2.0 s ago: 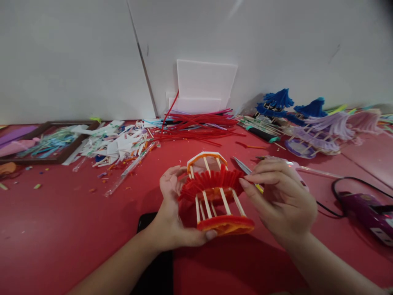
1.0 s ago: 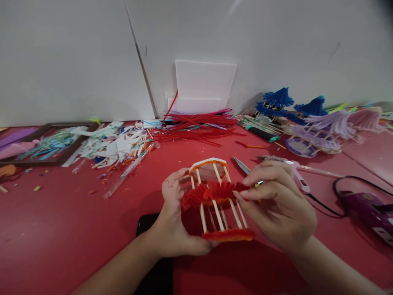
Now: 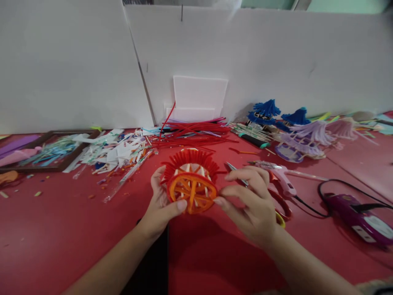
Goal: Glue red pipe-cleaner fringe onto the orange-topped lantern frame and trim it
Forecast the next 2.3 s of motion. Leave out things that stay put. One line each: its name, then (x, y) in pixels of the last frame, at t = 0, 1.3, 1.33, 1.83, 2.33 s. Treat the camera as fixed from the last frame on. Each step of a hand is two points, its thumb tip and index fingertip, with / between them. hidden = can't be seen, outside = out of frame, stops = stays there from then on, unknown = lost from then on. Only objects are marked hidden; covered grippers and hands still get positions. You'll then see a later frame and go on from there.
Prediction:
orange lantern frame with red fringe: (191, 181) (152, 165) stops
red pipe-cleaner offcuts: hidden (185, 175) (186, 173) (209, 147) hidden
left hand: (183, 197)/(166, 167) (135, 172)/(150, 167) (135, 173)/(150, 167) (134, 172)/(150, 165) (135, 172)/(150, 164)
right hand: (221, 192)/(225, 193) (183, 184)/(182, 176) unknown

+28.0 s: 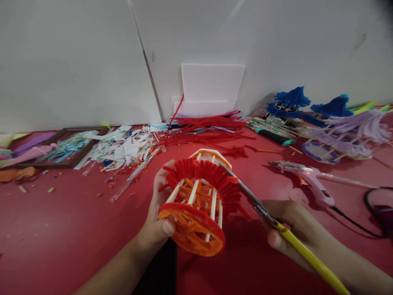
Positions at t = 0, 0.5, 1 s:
scissors with yellow and red handles: (276, 225) (277, 221) (290, 192)
right hand: (269, 243)/(280, 238) (270, 243)/(283, 236) (257, 196)/(255, 199)

